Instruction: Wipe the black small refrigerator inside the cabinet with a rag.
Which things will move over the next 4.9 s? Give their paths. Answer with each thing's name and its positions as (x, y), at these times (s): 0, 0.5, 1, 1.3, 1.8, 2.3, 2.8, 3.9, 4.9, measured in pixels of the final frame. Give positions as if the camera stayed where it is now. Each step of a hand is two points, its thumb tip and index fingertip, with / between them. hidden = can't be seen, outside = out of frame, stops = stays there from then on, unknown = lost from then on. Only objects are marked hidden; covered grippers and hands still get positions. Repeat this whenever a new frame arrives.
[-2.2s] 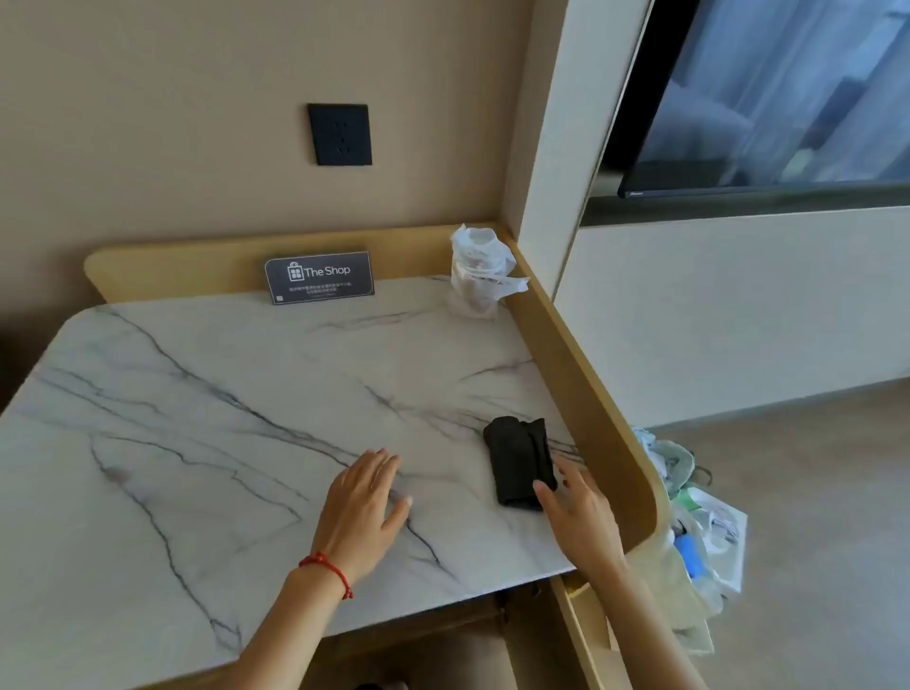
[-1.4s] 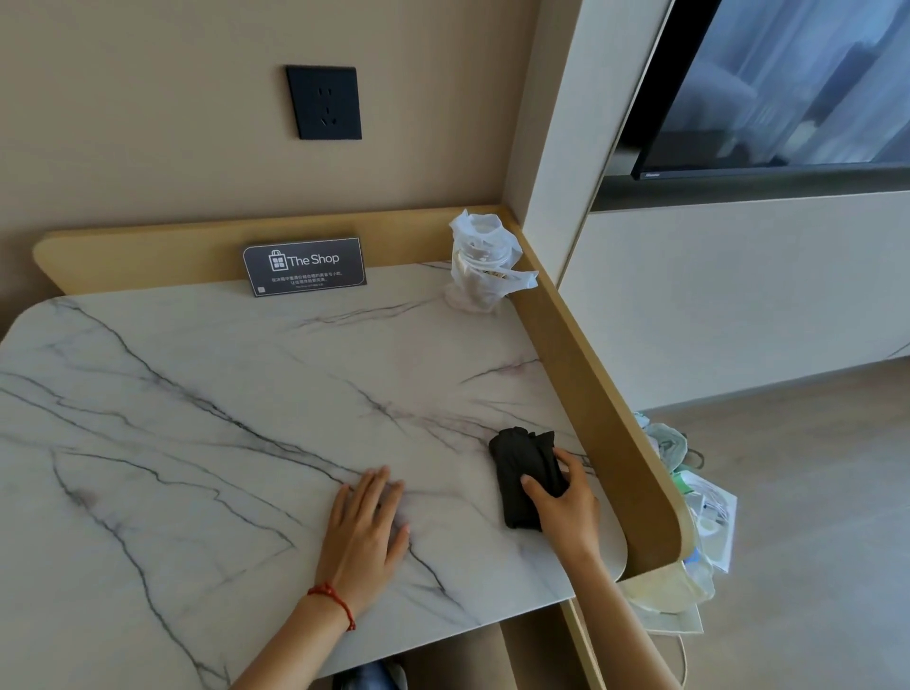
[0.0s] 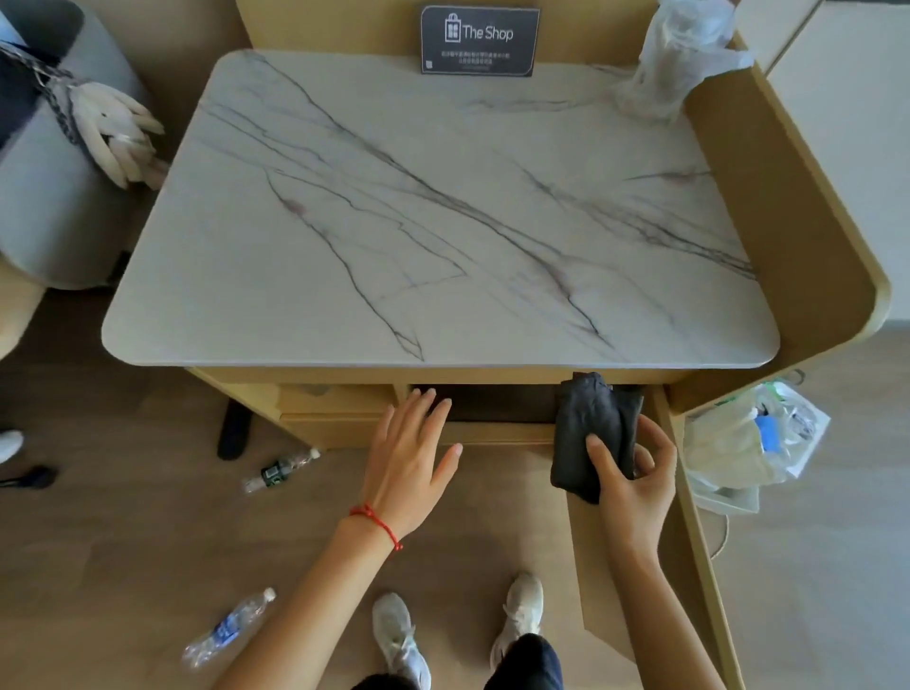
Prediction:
dark gray folded rag: (594, 434) (550, 446) (512, 433) (508, 414) (503, 394) (488, 394) (482, 387) (451, 393) (521, 398)
left hand: (457, 431)/(444, 407) (469, 431)/(460, 405) (447, 422)/(443, 401) (445, 416)/(440, 396) (435, 399)/(433, 385) (429, 397)/(426, 385) (429, 399)/(427, 387) (429, 404)/(429, 393) (458, 397)/(458, 383)
right hand: (593, 439)/(633, 414) (548, 454)/(583, 423) (510, 436)/(523, 424) (504, 418)/(522, 408) (497, 396)/(515, 391) (482, 393)/(502, 385) (478, 384)/(496, 379) (447, 395)/(457, 390) (517, 396)/(536, 391)

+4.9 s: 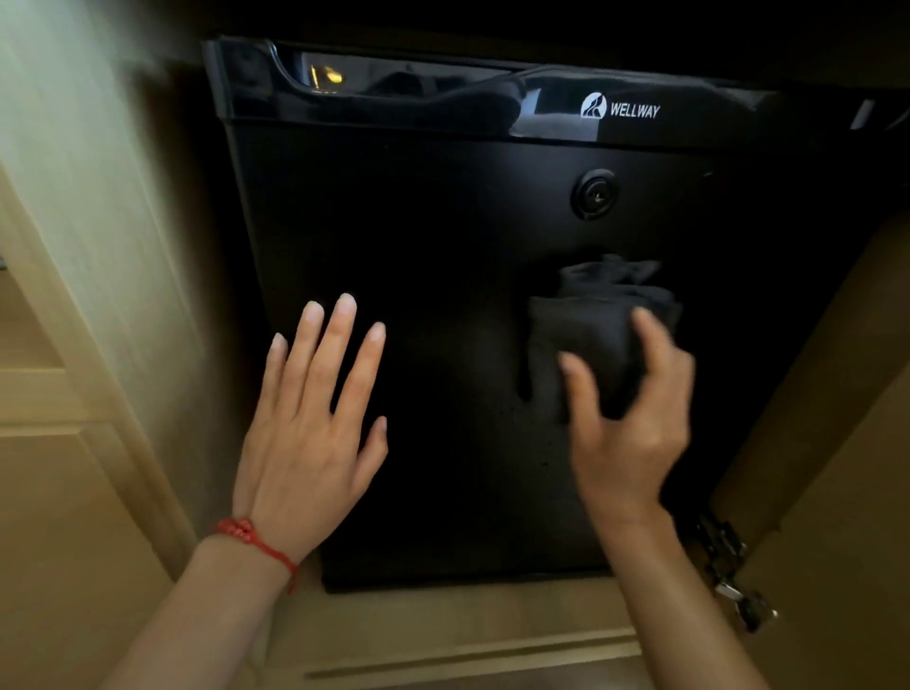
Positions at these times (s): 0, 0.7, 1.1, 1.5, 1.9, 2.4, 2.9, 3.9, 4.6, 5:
dark gray folded rag: (597, 337) (594, 395) (529, 390) (652, 466) (665, 288) (713, 281) (670, 486) (612, 481) (535, 478) (481, 518)
left hand: (378, 401)/(368, 314) (382, 449)/(377, 367) (390, 451)/(384, 374) (412, 448)/(405, 368) (423, 445)/(413, 365) (423, 445)/(415, 364) (454, 472)/(454, 393) (407, 514)/(414, 445) (397, 528)/(396, 462) (368, 536)/(360, 468)
right hand: (579, 345)/(642, 312) (577, 403)/(639, 377) (515, 396)/(570, 366) (636, 464)/(696, 458) (651, 296)/(729, 272) (703, 288)/(778, 263) (658, 487)/(689, 460) (595, 485)/(640, 464) (516, 485)/(556, 460) (460, 528)/(495, 499)

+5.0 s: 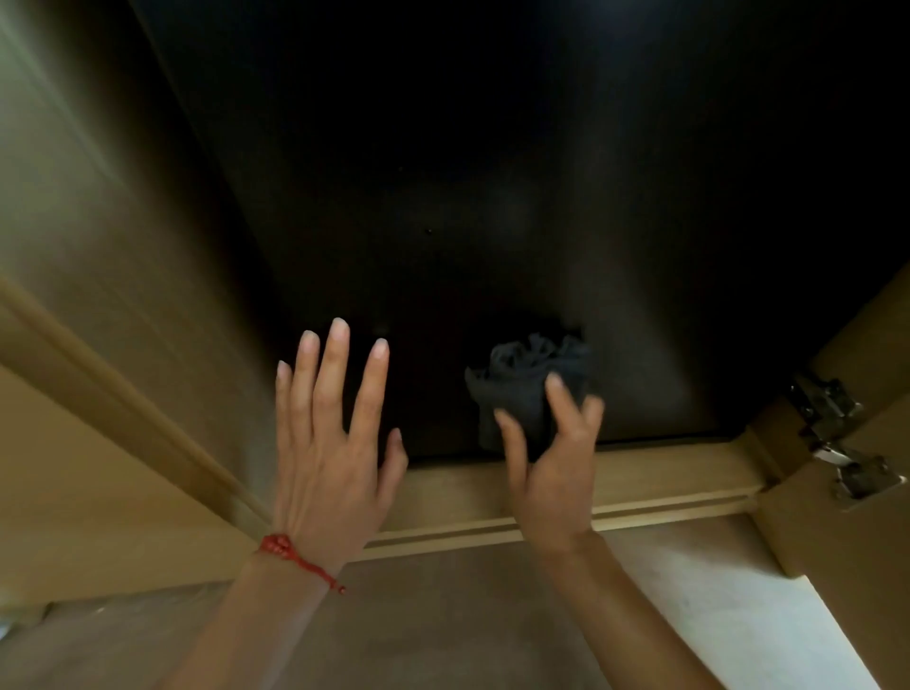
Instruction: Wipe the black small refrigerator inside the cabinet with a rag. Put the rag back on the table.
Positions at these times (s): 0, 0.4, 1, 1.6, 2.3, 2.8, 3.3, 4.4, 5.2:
dark gray folded rag: (526, 388) (488, 363) (461, 328) (433, 339) (546, 524) outside hidden hidden hidden
left hand: (390, 414)/(369, 335) (378, 426)/(351, 343) (361, 409)/(331, 314) (363, 422)/(337, 317) (426, 528)/(400, 442) outside/(424, 615) unknown
right hand: (500, 401)/(543, 365) (460, 376)/(507, 337) (433, 345)/(485, 297) (413, 357)/(449, 314) (530, 509)/(572, 471) (592, 672)/(635, 609) unknown

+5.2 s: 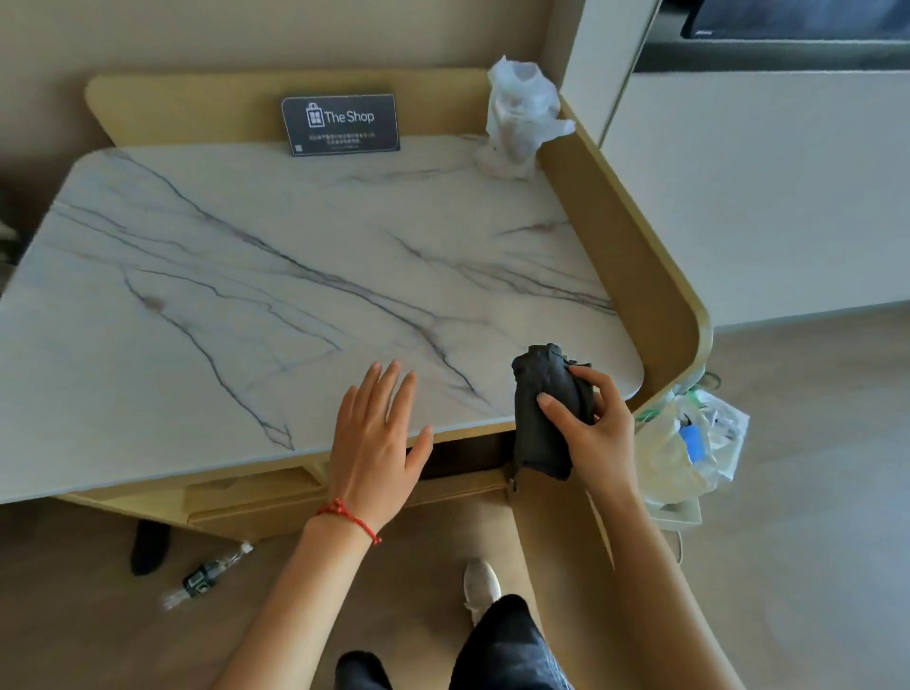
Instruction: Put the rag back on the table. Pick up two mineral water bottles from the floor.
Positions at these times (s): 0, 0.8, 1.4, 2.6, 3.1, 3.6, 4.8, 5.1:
dark gray folded rag: (549, 408) (565, 329) (563, 317) hidden hidden hidden hidden hidden
left hand: (427, 420)/(409, 380) (480, 356)/(459, 334) (460, 384)/(440, 363) outside outside outside outside outside
right hand: (540, 395)/(566, 367) (557, 317)/(574, 290) (548, 334)/(563, 304) outside/(112, 666) outside/(38, 675) outside outside outside

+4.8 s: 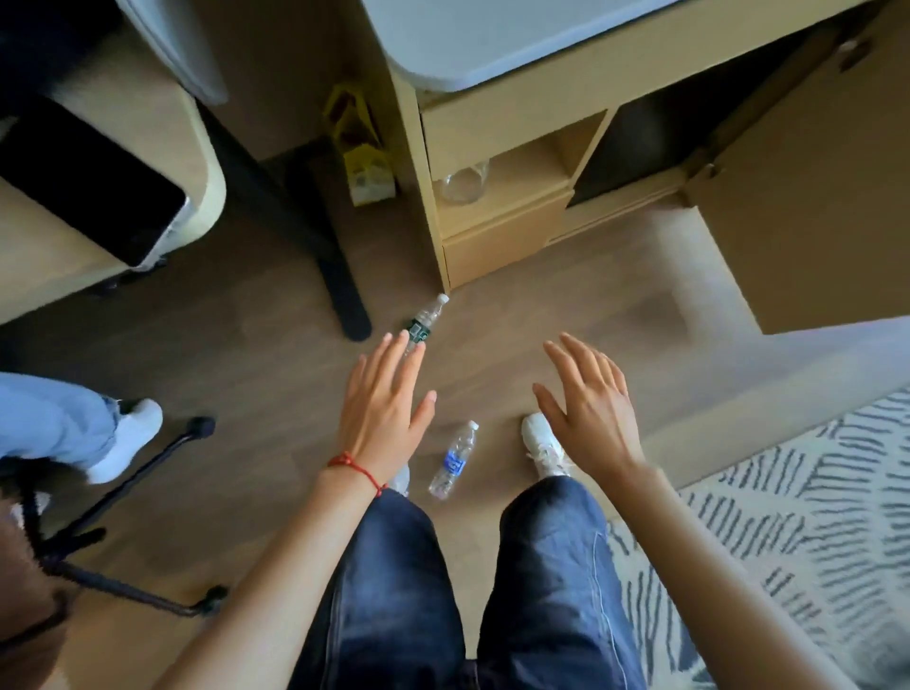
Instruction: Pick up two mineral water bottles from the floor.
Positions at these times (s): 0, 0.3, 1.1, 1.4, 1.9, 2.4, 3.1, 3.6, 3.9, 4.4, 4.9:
clear water bottle with blue label: (454, 461) (454, 461) (454, 461) (454, 461) (458, 458) (495, 426) (494, 389) (475, 383) (481, 393) (522, 406) (632, 435)
clear water bottle with green label: (421, 327) (421, 327) (421, 327) (421, 327) (421, 327) (421, 327) (421, 327) (420, 331) (435, 342) (485, 369) (568, 365)
left hand: (429, 389)/(418, 351) (398, 410)/(405, 374) (437, 409)/(441, 388) (434, 422)/(436, 404) (433, 418)/(435, 399) (450, 383)/(454, 362) (438, 320)/(434, 304) (436, 328)/(422, 310) (449, 336)/(439, 322) (504, 360)/(502, 344) (610, 358)/(598, 324)
right hand: (539, 382)/(551, 351) (485, 436)/(509, 417) (464, 444)/(479, 436) (455, 439)/(475, 440) (465, 438)/(484, 433) (503, 404)/(523, 391) (508, 368)/(519, 362) (489, 365)/(496, 360) (495, 375)/(503, 369) (545, 383)/(556, 380) (682, 410)/(692, 398)

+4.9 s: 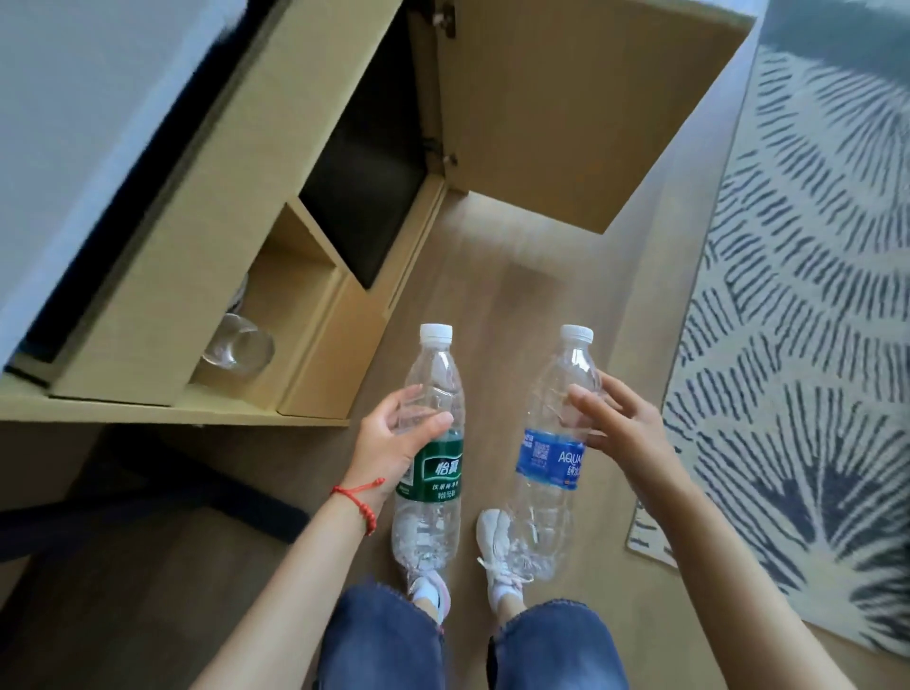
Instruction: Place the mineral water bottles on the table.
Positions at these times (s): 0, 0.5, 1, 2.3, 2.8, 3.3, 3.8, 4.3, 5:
clear water bottle with blue label: (552, 452) (597, 539) (907, 309) outside outside outside outside outside outside
clear water bottle with green label: (429, 458) (363, 487) (532, 295) outside outside outside outside outside outside
left hand: (459, 414)/(431, 383) (398, 404)/(380, 350) (547, 219)/(505, 186) outside outside outside outside outside outside
right hand: (565, 394)/(565, 369) (636, 420)/(635, 363) outside outside outside outside outside outside outside

